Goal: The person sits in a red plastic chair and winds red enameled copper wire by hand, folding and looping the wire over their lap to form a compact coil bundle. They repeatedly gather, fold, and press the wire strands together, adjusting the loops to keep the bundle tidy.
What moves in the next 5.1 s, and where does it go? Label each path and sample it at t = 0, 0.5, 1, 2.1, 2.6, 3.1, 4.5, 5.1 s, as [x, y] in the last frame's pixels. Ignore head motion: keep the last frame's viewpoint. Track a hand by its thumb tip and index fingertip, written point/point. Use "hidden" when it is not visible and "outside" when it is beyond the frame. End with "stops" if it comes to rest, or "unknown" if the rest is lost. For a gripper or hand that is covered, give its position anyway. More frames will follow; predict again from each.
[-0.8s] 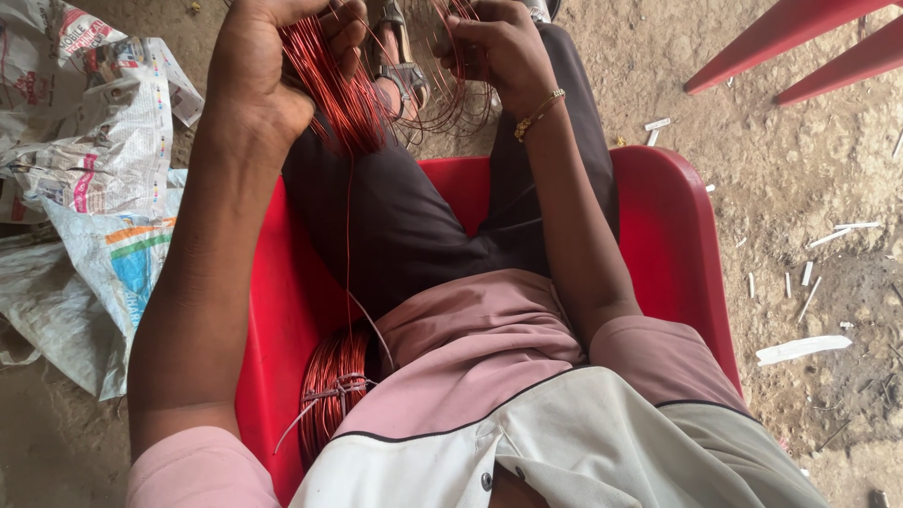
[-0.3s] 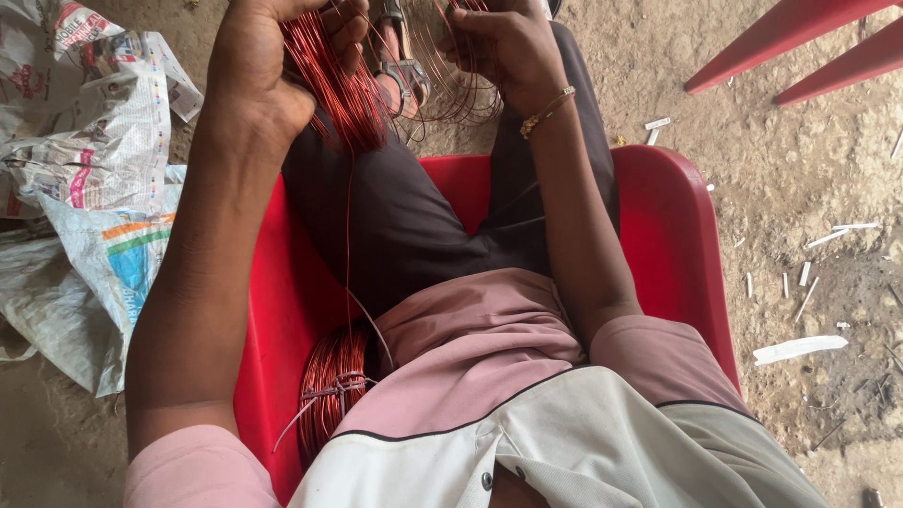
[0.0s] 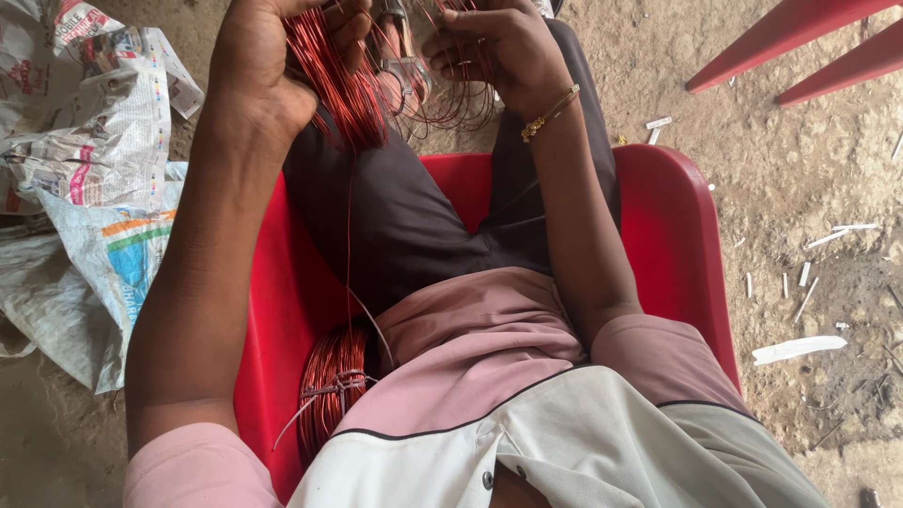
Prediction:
red copper wire coil bundle: [341, 79] [339, 74] [341, 73] [351, 72] [346, 65] [336, 50] [345, 60] [330, 66]
right hand: [454, 11]/[444, 25] [428, 13]/[415, 17] [402, 34]/[386, 16] [380, 62]/[370, 53] [380, 63]/[366, 54] [396, 34]/[374, 26] outside outside

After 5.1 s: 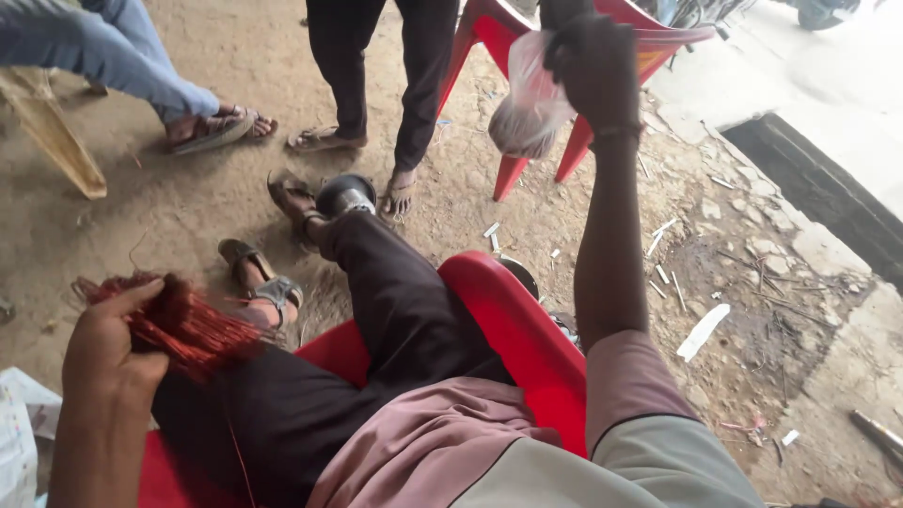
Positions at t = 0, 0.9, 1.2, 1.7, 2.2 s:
right hand: [560, 48]/[548, 43] [509, 133]/[513, 132] [487, 125]/[487, 128] [487, 123]/[478, 132] [497, 115]/[492, 112]

